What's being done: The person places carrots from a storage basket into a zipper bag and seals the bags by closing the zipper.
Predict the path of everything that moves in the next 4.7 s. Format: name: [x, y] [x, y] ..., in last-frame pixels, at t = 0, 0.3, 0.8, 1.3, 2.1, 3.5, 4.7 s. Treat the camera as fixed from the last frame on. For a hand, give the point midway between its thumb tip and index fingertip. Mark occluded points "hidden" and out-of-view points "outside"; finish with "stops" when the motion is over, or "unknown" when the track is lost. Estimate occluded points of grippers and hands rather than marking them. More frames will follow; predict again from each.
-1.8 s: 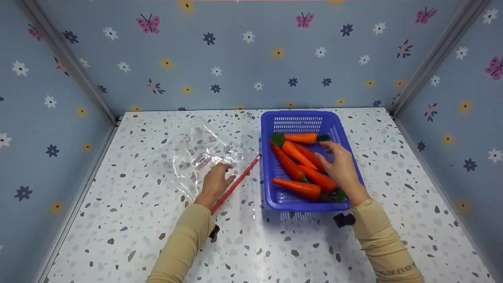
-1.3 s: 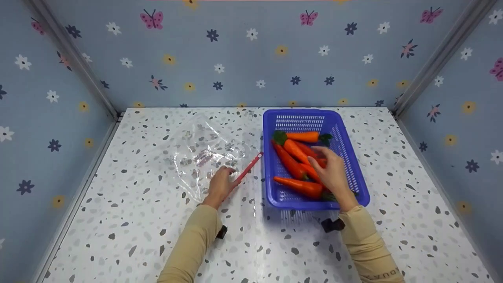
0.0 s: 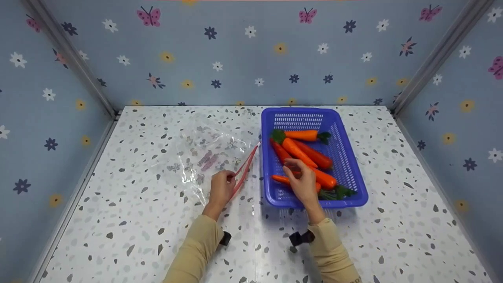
clear zipper bag with red seal: [212, 159] [211, 166] [208, 174] [212, 176] [221, 175] stops
left hand: [229, 173] [231, 176] [231, 174] [237, 170] [235, 156] stops
right hand: [278, 160] [275, 161] [269, 165] [254, 169] [271, 170] [295, 172] [304, 187]

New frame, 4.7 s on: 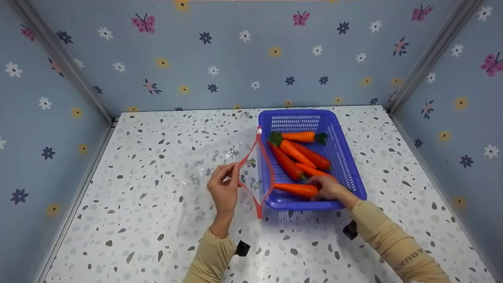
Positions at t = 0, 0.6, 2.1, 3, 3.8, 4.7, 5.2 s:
clear zipper bag with red seal: [222, 179] [221, 180] [225, 180] [238, 175] [243, 175] stops
orange carrot with green leaves: [300, 190] [300, 179] [278, 173] [238, 187] [213, 197] stops
left hand: [233, 162] [233, 162] [241, 162] [241, 155] [232, 145] stops
right hand: [303, 188] [301, 180] [280, 174] [272, 151] [289, 136] [303, 140] [303, 151]

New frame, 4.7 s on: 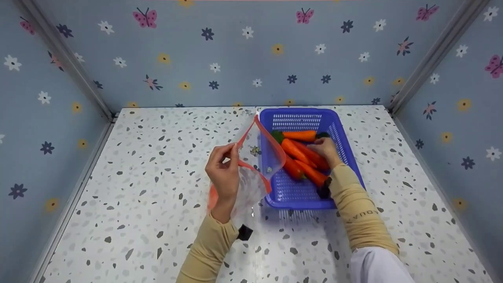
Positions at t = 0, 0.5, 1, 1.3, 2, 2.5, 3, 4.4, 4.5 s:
orange carrot with green leaves: [314, 156] [314, 159] [312, 159] [310, 159] [305, 149] [304, 147] [302, 152] [248, 176] [247, 177]
right hand: [305, 139] [304, 150] [305, 155] [304, 156] [303, 146] [301, 143] [298, 150] [270, 141] [271, 138]

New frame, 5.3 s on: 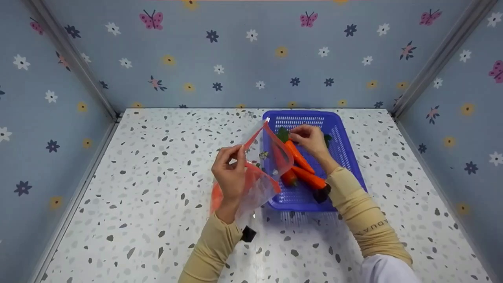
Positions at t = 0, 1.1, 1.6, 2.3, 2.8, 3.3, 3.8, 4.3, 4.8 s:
orange carrot with green leaves: [297, 154] [297, 154] [296, 154] [297, 154] [296, 149] [291, 138] [293, 132] [300, 140] hidden
right hand: [284, 130] [290, 145] [289, 150] [290, 151] [288, 144] [287, 133] [292, 126] [301, 132] [295, 148]

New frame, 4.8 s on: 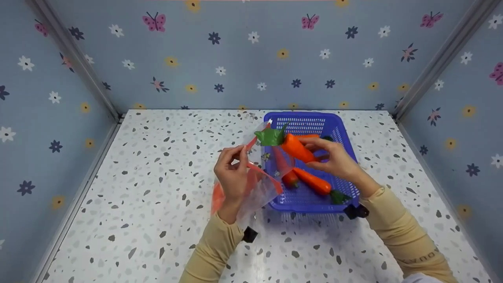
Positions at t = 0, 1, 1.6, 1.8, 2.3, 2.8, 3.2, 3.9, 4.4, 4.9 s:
orange carrot with green leaves: [299, 150] [279, 164] [274, 170] [270, 172] [255, 188] stops
right hand: [296, 150] [281, 162] [270, 162] [266, 160] [271, 144] [284, 126] [290, 136] [298, 163] [308, 177] [312, 183]

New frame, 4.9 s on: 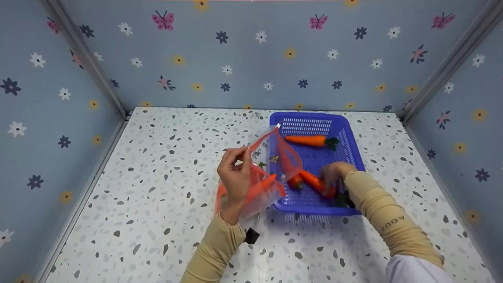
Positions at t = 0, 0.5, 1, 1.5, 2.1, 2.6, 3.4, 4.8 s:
orange carrot with green leaves: [317, 183] [316, 179] [314, 167] [321, 160] [309, 164] [299, 161] [275, 159] [252, 177]
right hand: [317, 185] [316, 179] [314, 170] [321, 165] [312, 172] [304, 169] [276, 155] [291, 130]

